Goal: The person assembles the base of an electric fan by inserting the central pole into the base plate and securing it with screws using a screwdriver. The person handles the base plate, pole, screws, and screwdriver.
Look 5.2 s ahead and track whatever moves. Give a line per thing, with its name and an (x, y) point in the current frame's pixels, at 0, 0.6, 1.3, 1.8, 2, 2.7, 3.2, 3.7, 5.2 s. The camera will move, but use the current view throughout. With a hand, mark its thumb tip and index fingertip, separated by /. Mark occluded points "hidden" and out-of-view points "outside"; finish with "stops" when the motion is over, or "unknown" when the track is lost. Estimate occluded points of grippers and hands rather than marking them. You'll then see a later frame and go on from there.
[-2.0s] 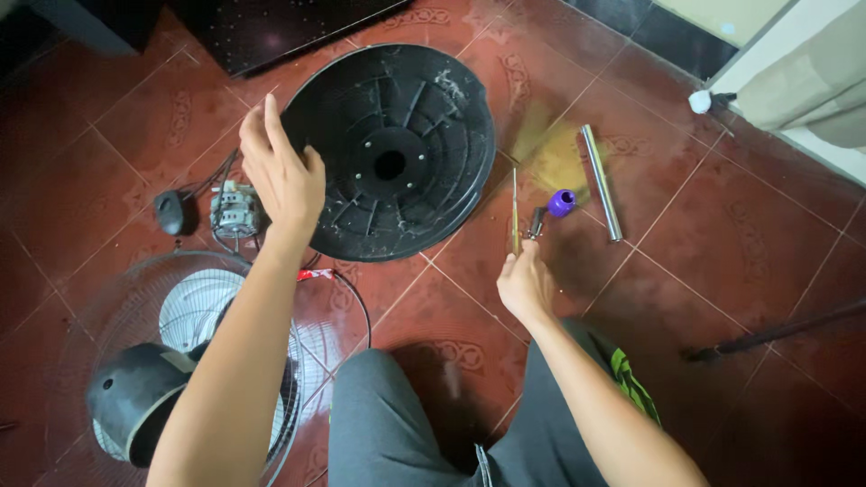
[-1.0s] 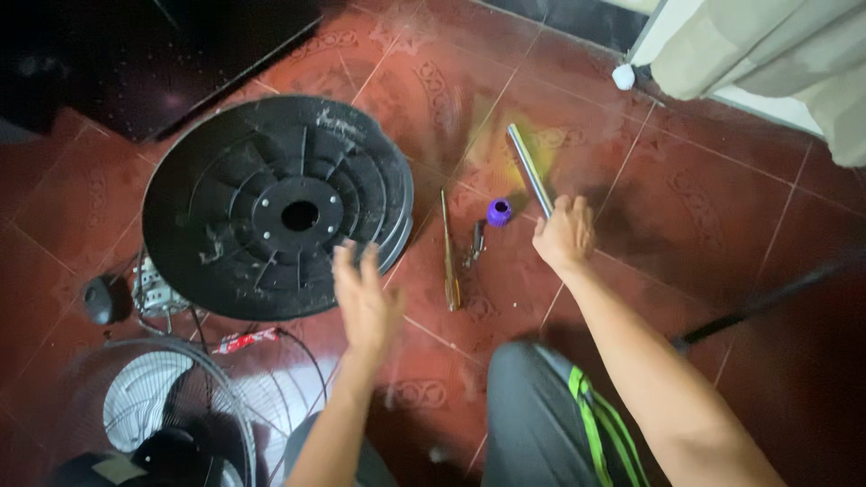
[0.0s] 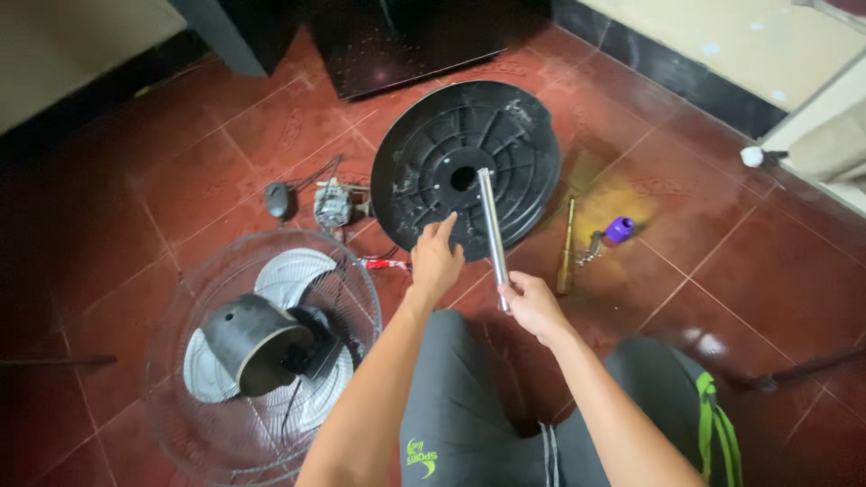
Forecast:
round black fan base plate: (465, 173) (465, 173) (444, 155) (444, 161) (442, 159) (445, 161) (442, 166) (445, 165) (465, 163)
chrome metal pole: (494, 239) (450, 209) (449, 172) (449, 233) (451, 234) (454, 219) (446, 190) (450, 187) hidden
left hand: (456, 247)/(453, 214) (413, 121)/(404, 62) (418, 101)/(423, 89) (417, 102)/(431, 77) (418, 106)/(433, 71) (421, 105)/(437, 72) (419, 106)/(444, 64) (427, 105)/(449, 67) (408, 137)/(409, 125)
right hand: (500, 286)/(498, 293) (460, 224)/(452, 231) (464, 173)/(449, 171) (449, 292)/(446, 277) (457, 300)/(453, 282) (463, 266)/(461, 253) (442, 194)/(452, 186) (435, 180)/(445, 173) (458, 180)/(467, 176)

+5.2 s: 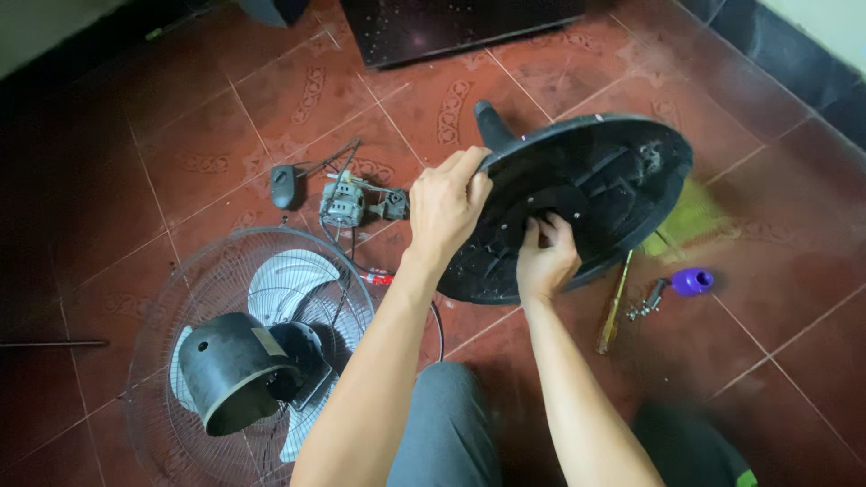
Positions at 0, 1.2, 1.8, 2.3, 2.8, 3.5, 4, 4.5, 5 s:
round black fan base plate: (555, 211) (555, 211) (540, 179) (545, 181) (539, 186) stops
chrome metal pole: hidden hidden (574, 201) (564, 198) hidden hidden (546, 206) stops
left hand: (483, 176)/(486, 159) (443, 187)/(447, 175) (383, 185)/(390, 181) (388, 189)/(397, 186) (389, 194)/(398, 183) (391, 198)/(399, 197) (393, 200)/(400, 195) stops
right hand: (534, 221)/(547, 216) (529, 215)/(541, 209) (577, 220)/(590, 230) (557, 217)/(562, 222) (547, 230)/(540, 213) (525, 257)/(536, 221) (521, 255)/(541, 223) stops

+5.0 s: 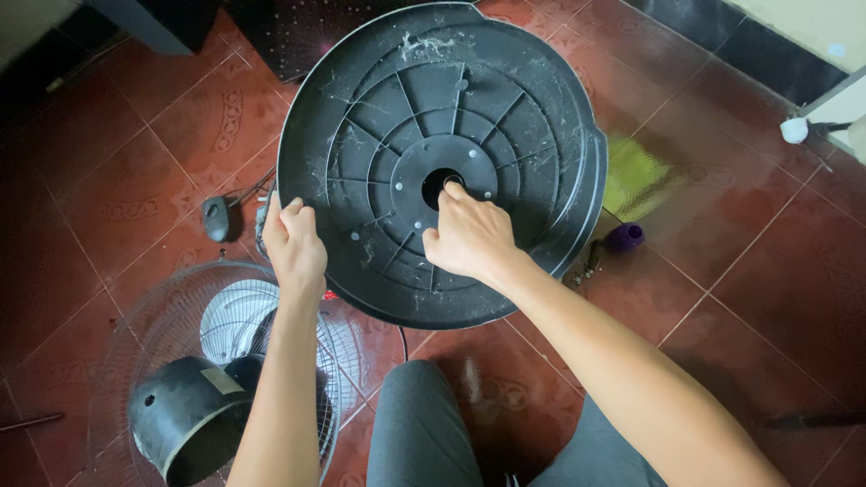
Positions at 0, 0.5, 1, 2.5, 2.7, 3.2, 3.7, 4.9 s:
round black fan base plate: (442, 170) (450, 176) (453, 170) (436, 172) (442, 167) (442, 178) (449, 177) (469, 209)
amber-handled screwdriver: hidden hidden hidden (649, 230) (811, 183) (424, 279) (414, 270) (462, 306)
left hand: (303, 207)/(309, 192) (308, 204)/(314, 193) (310, 203)/(314, 193) (299, 227)/(305, 215) (308, 226)/(312, 218) (308, 234)/(315, 231) (313, 234)/(312, 218) (340, 264)/(327, 238)
right hand: (438, 231)/(454, 204) (431, 224)/(444, 213) (458, 242)/(456, 193) (646, 220)/(670, 209) (783, 136)/(805, 130) (445, 224)/(449, 219) (442, 233)/(443, 226) (459, 271)/(457, 256)

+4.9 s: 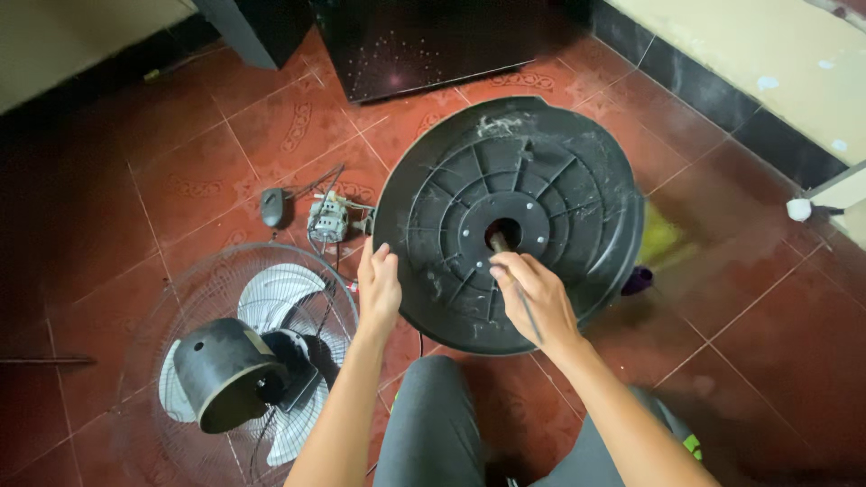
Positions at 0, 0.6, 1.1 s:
round black fan base plate: (507, 227) (513, 239) (520, 246)
amber-handled screwdriver: (516, 284) (509, 297) (513, 302)
left hand: (388, 258)/(380, 234) (426, 230)/(420, 204) (514, 185)/(516, 172)
right hand: (499, 272)/(498, 260) (505, 275)/(497, 258) (503, 278)/(497, 289)

